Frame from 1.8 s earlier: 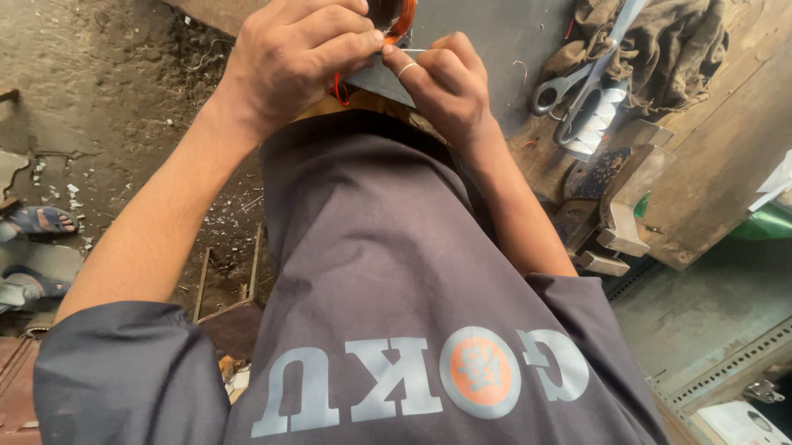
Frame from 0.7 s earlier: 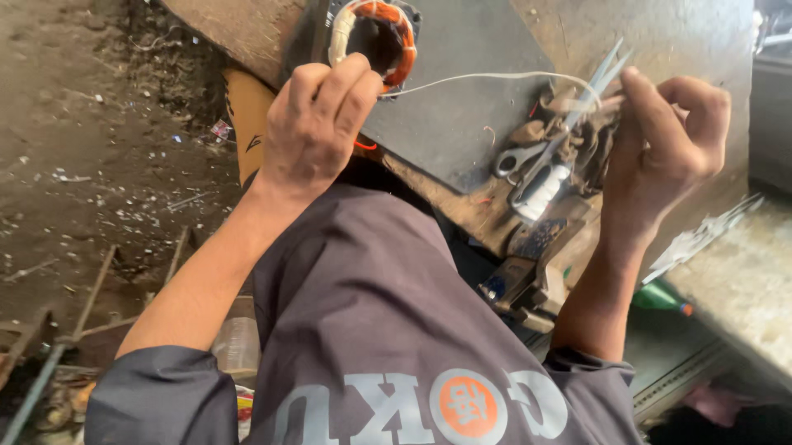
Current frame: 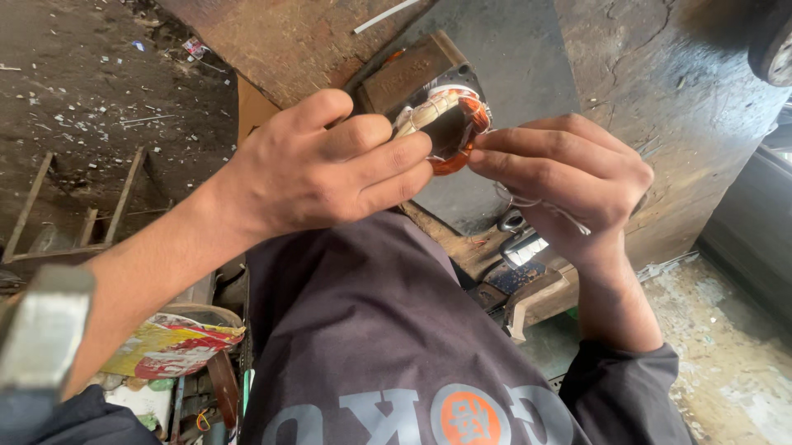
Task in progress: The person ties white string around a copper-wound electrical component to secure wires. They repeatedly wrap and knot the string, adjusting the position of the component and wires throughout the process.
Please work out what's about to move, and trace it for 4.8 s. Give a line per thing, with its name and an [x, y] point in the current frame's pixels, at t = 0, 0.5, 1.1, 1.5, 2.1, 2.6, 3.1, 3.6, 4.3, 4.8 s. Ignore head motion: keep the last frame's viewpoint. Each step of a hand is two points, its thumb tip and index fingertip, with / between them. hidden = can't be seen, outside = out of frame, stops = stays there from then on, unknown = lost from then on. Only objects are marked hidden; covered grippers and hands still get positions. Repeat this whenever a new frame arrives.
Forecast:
copper-wound motor stator: [427, 109] [430, 118] [446, 156] [445, 184] [451, 167] [451, 159] [447, 176] [461, 179] [453, 154] [451, 143]
white string: [538, 204] [512, 182] [452, 159] [454, 177] [457, 201] [461, 207] [463, 208] [464, 208] [439, 237] [463, 202]
left hand: [396, 162]/[416, 159] [404, 181]/[427, 171] [411, 179]/[436, 176] [414, 179]/[434, 185] [414, 198]/[423, 199] [407, 186]/[418, 190] [398, 181]/[412, 184] [409, 202]/[419, 192] [413, 177]/[420, 179] [407, 168]/[412, 173]
right hand: [492, 163]/[484, 149] [495, 173]/[476, 159] [465, 182]/[483, 177] [476, 257]/[490, 256] [464, 186]/[462, 180] [463, 197]/[453, 177] unknown

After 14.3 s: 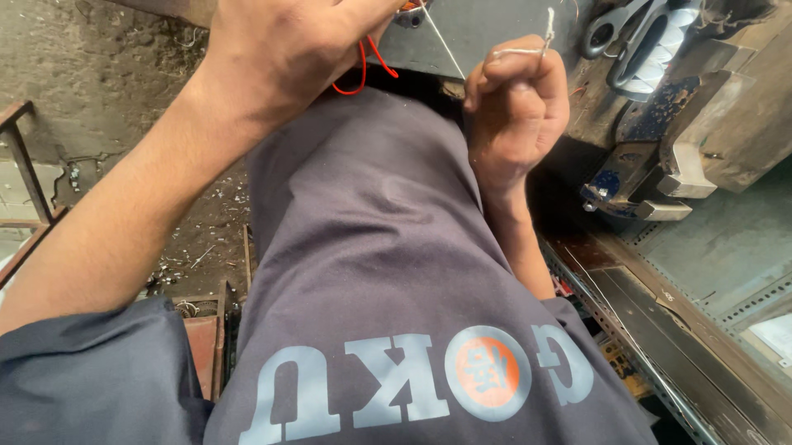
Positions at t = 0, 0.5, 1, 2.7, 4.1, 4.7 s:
copper-wound motor stator: [408, 10] [391, 1] [350, 3] outside outside outside
white string: [449, 52] outside hidden outside [396, 5] outside
left hand: [367, 11]/[388, 0] [360, 14]/[361, 20] [307, 30]/outside [340, 23]/outside [276, 33]/[269, 36] [287, 44]/[282, 14]
right hand: [510, 75]/[489, 61] outside outside outside [550, 12]/outside outside

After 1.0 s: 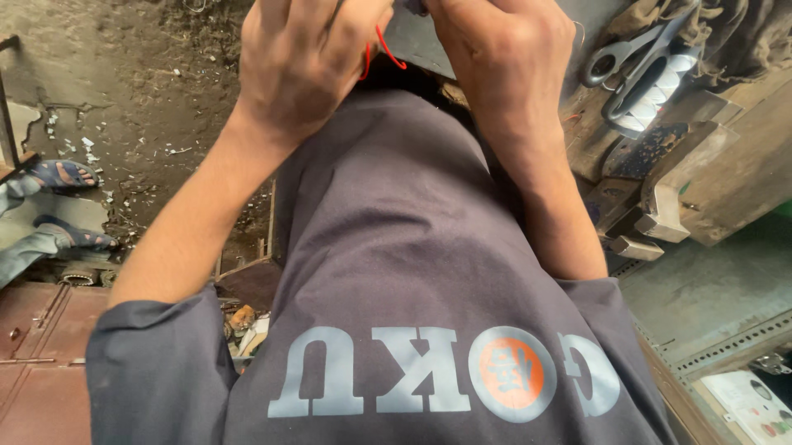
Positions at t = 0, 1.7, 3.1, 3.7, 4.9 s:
copper-wound motor stator: [411, 6] outside outside outside outside
white string: hidden outside [449, 17] outside outside
left hand: [363, 23]/outside [394, 23]/outside [332, 21]/[327, 22] [341, 33]/[344, 3] [348, 31]/[353, 9]
right hand: [439, 3]/[442, 4] [424, 5]/outside [593, 51]/[592, 33] outside [381, 52]/[399, 3]

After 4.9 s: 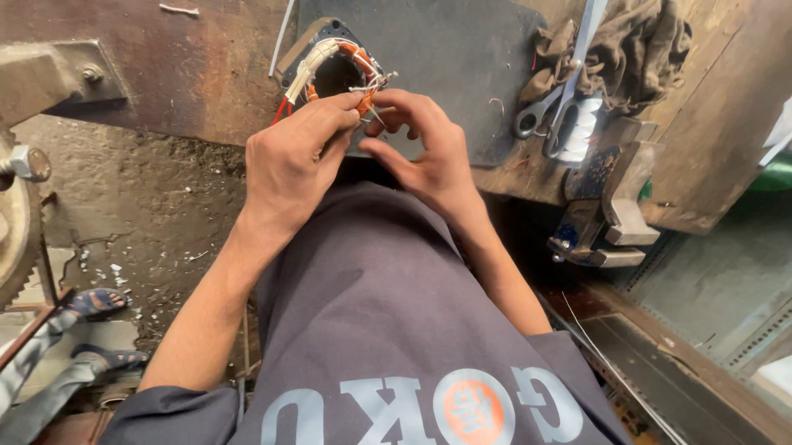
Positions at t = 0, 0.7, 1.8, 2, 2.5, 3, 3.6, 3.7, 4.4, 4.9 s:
copper-wound motor stator: [334, 72] [329, 76] [313, 85] [316, 71] [329, 62] [353, 68] [355, 68] [353, 68] [341, 62] [340, 77]
white string: [371, 99] [377, 121] [372, 136] [356, 147] [356, 138] [355, 129] [356, 118] [370, 124] [372, 105] [362, 99]
left hand: [351, 127]/[353, 113] [320, 121]/[332, 109] [322, 129]/[330, 112] [329, 129]/[334, 120] [361, 123]/[357, 129] [333, 100]/[331, 95] [342, 102]/[354, 94] [342, 105]/[351, 94] [331, 105]/[334, 96] [332, 106]/[338, 99]
right hand: [377, 135]/[383, 100] [380, 131]/[392, 118] [362, 105]/[359, 91] [353, 100]/[354, 95] [388, 110]/[365, 97] [378, 55]/[381, 31] [358, 154]/[354, 159] [376, 155]/[373, 167] [444, 57]/[419, 99] [367, 109]/[356, 85]

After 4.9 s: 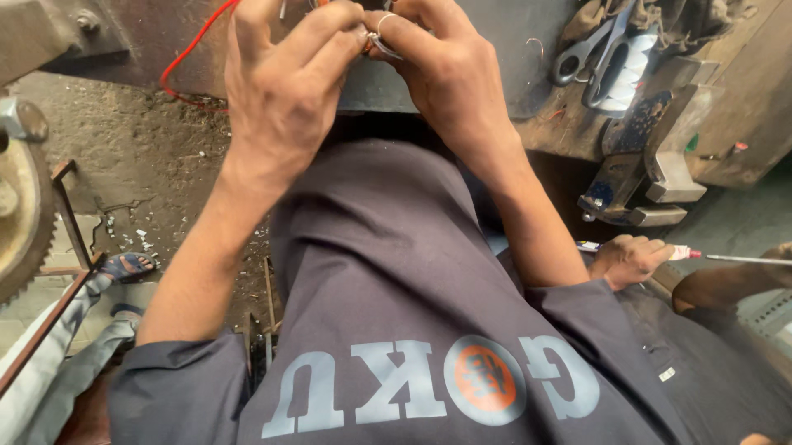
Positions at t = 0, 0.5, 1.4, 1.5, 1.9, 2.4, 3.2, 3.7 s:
copper-wound motor stator: [353, 10] [368, 20] [377, 28] [374, 33] [374, 23] [350, 15] [345, 24] [351, 39]
white string: [379, 37] [385, 54] [375, 53] [368, 57] [363, 98] [369, 68] [370, 43] [370, 46]
left hand: [344, 48]/[351, 38] [343, 60]/[336, 34] [346, 52]/[364, 27] [345, 53]/[357, 30] [350, 67]/[341, 62] [342, 85]/[353, 67] [377, 62]/[354, 35] [349, 72]/[358, 55]
right hand: [384, 50]/[372, 19] [459, 39]/[423, 47] [446, 29]/[439, 77] [440, 44]/[436, 89] [406, 92]/[400, 127] [421, 38]/[410, 70] [375, 56]/[389, 21] [377, 45]/[379, 38]

